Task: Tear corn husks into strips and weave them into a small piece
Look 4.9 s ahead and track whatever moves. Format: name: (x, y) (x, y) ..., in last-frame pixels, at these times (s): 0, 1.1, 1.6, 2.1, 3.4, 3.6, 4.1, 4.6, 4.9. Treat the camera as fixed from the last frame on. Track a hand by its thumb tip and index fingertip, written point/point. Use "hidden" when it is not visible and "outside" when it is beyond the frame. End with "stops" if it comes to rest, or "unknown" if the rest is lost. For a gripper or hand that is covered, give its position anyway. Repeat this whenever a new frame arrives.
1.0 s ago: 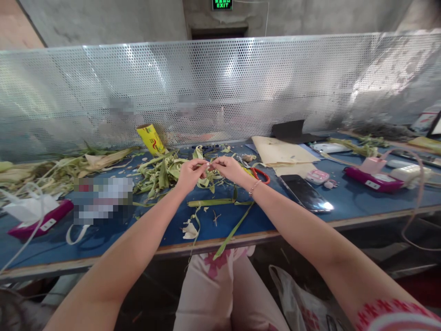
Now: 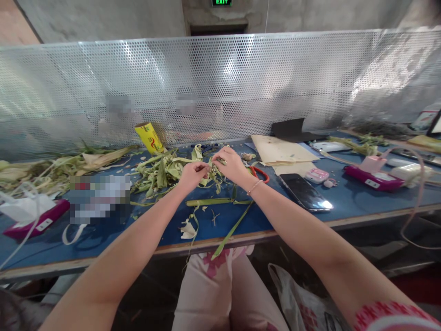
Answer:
right hand: (214, 161)/(212, 163) (210, 170)/(213, 172) (210, 169)/(212, 169) (210, 170)/(215, 171) (209, 173)/(217, 173) (208, 172)/(214, 172) (211, 171)/(212, 171) (213, 172)/(216, 173) (212, 169)/(213, 171)

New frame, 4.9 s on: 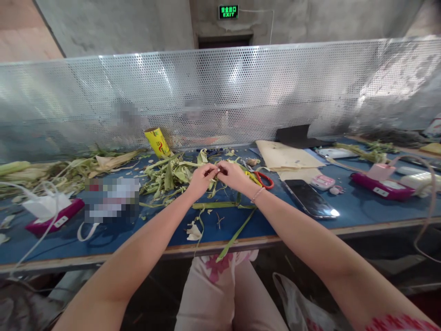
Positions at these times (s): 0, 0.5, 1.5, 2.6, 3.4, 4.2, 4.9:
left hand: (219, 170)/(218, 174) (216, 166)/(215, 169) (218, 168)/(216, 171) (216, 166)/(215, 170) (216, 166)/(215, 169) (215, 165)/(212, 168) (209, 163)/(207, 167)
right hand: (218, 173)/(218, 174) (216, 171)/(219, 172) (215, 174)/(219, 174) (216, 173)/(218, 173) (216, 170)/(219, 175) (214, 168)/(217, 173) (222, 181)/(226, 185)

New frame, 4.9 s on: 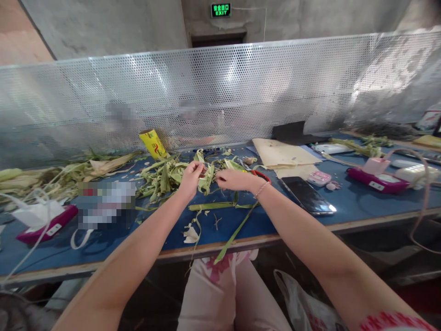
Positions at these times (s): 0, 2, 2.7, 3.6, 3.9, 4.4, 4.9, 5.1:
small woven corn husk piece: (206, 171) (209, 176) (206, 178) (207, 177) (206, 171) (207, 174) (199, 172) (197, 168)
left hand: (205, 164)/(203, 168) (210, 167)/(206, 174) (209, 169)/(199, 177) (208, 169)/(199, 178) (205, 164)/(205, 171) (211, 170)/(209, 171) (203, 171)/(202, 166) (201, 170)/(199, 166)
right hand: (218, 182)/(223, 186) (210, 184)/(217, 188) (209, 191)/(218, 190) (213, 188)/(222, 188) (215, 174)/(217, 180) (245, 165)/(244, 167) (251, 175)/(251, 173) (252, 164)/(254, 163)

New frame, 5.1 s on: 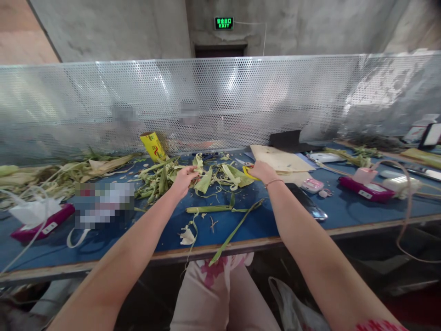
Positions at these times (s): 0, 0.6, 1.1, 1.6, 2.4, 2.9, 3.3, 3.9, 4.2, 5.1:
scissors with red and yellow handles: (247, 170) (222, 173) (225, 170) (218, 174) (218, 174) (221, 173) (220, 173) (220, 173) (220, 174) (227, 163)
left hand: (200, 173)/(198, 169) (190, 172)/(192, 169) (187, 172)/(189, 169) (190, 172)/(191, 170) (193, 173)/(194, 171) (190, 171)/(190, 170) (191, 171)/(189, 169) stops
right hand: (249, 170)/(252, 169) (228, 179)/(232, 172) (230, 175)/(233, 168) (226, 180)/(228, 174) (226, 179)/(227, 174) (229, 178)/(232, 173) (226, 178)/(229, 171) (227, 178)/(228, 173) (228, 177)/(228, 174) (231, 165)/(234, 167)

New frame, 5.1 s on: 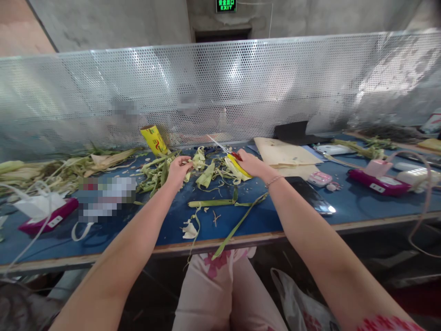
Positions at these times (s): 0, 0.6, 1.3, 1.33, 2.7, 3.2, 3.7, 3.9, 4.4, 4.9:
scissors with red and yellow handles: (229, 155) (220, 159) (215, 166) (215, 166) (223, 154) (226, 158) (222, 163) (218, 165) (217, 166) (220, 159)
right hand: (233, 158)/(236, 160) (220, 169)/(225, 165) (217, 177)/(222, 170) (217, 176)/(221, 170) (228, 164)/(230, 158) (230, 166)/(234, 162) (224, 171)/(229, 168) (221, 173)/(228, 170) (221, 171)/(226, 172) (223, 165)/(228, 167)

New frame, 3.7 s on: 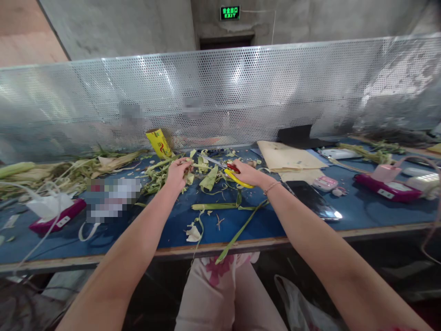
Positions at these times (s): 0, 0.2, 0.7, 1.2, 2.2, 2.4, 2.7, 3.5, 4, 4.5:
left hand: (193, 161)/(189, 160) (198, 163)/(194, 161) (202, 164)/(197, 161) (200, 163)/(196, 159) (192, 159)/(188, 160) (193, 160)/(189, 160) (198, 162)/(194, 161) (197, 161)/(193, 160) (194, 161)/(189, 160) (199, 163)/(194, 161)

